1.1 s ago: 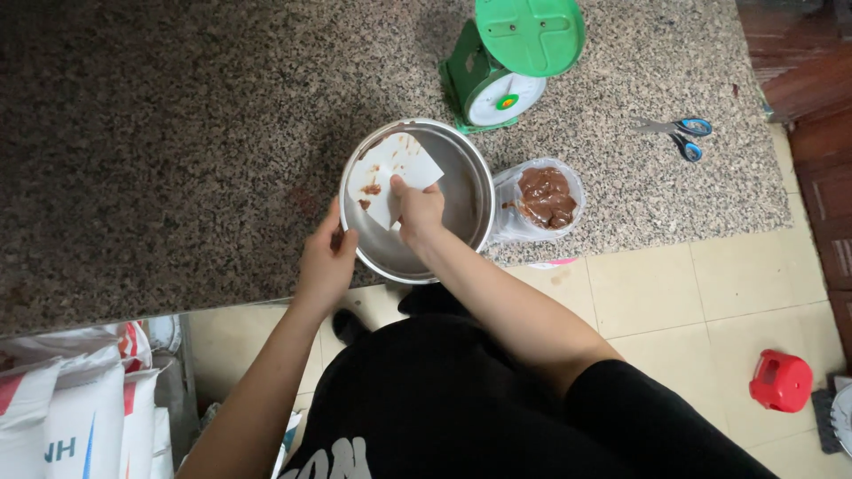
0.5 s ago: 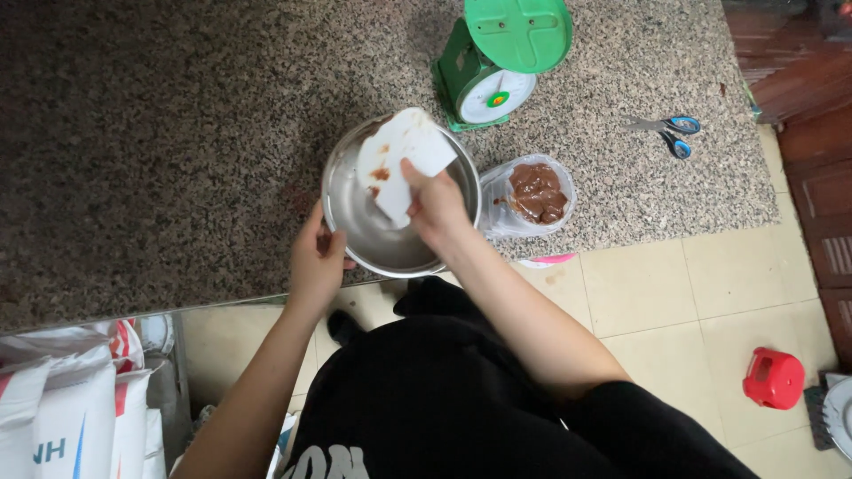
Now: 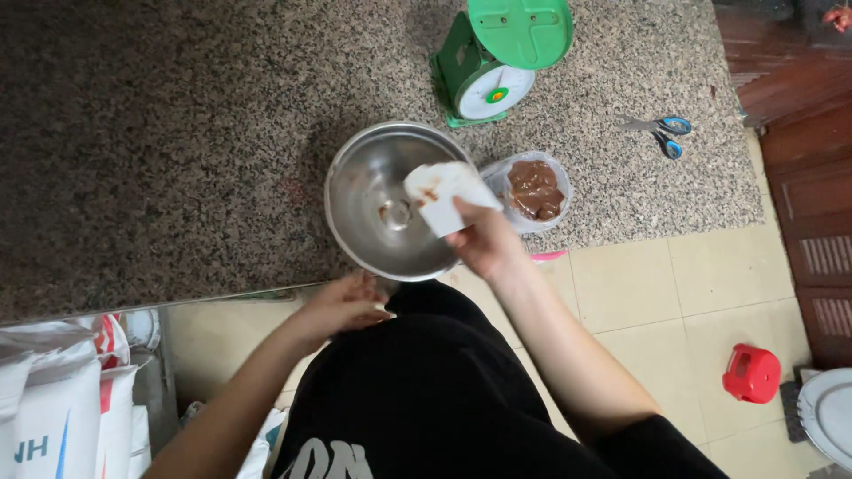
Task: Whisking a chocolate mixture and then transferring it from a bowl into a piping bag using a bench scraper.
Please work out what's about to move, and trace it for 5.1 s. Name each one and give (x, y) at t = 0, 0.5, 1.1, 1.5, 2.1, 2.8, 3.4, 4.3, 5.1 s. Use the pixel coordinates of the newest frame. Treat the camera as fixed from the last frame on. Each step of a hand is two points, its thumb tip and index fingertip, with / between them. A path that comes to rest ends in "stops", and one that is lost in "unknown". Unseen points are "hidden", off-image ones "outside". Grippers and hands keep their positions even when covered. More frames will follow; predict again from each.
stainless steel mixing bowl: (403, 201) (402, 202) (412, 183) (409, 182) (409, 165) (398, 133) stops
white plastic bench scraper: (450, 196) (397, 198) (380, 162) (405, 181) (407, 175) (446, 150) (546, 188) (552, 252) (579, 169)
left hand: (367, 293)/(369, 280) (306, 171)/(338, 169) (296, 173)/(334, 181) (305, 166)/(339, 168) (307, 169)/(346, 186) (243, 171)/(288, 173) (373, 248)/(383, 245) (438, 219)/(447, 203) (477, 239)/(480, 235)
right hand: (458, 194)/(447, 178) (402, 198)/(402, 192) (386, 163)/(379, 154) (409, 183)/(404, 181) (416, 171)/(412, 156) (462, 150)/(451, 135) (563, 231)/(570, 192) (580, 274)/(575, 240) (598, 172)/(599, 164)

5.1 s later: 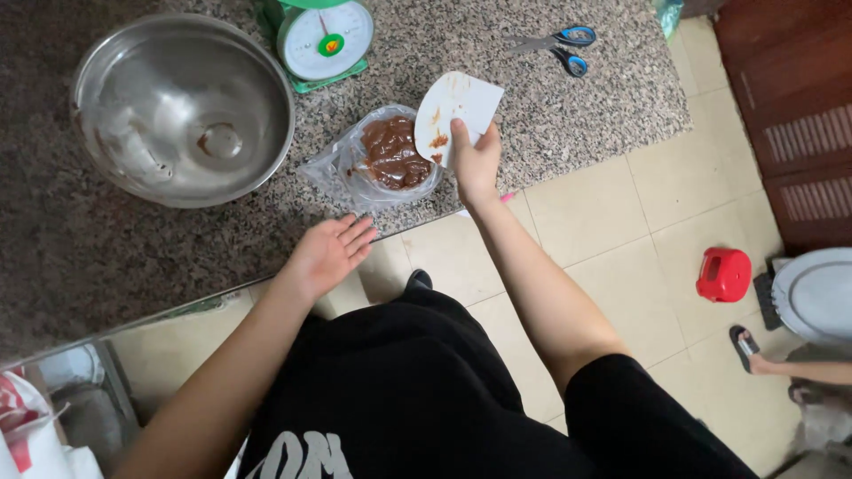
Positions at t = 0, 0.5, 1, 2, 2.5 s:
white plastic bench scraper: (454, 117) (486, 173) (289, 107) (216, 148) (216, 148)
left hand: (343, 224)/(355, 216) (333, 227)/(347, 213) (218, 276)/(229, 260) (340, 200)/(357, 203) (323, 171)/(347, 182)
right hand: (457, 121)/(461, 110) (489, 180)/(490, 165) (293, 126)/(286, 98) (436, 139)/(420, 155) (442, 118)/(424, 132)

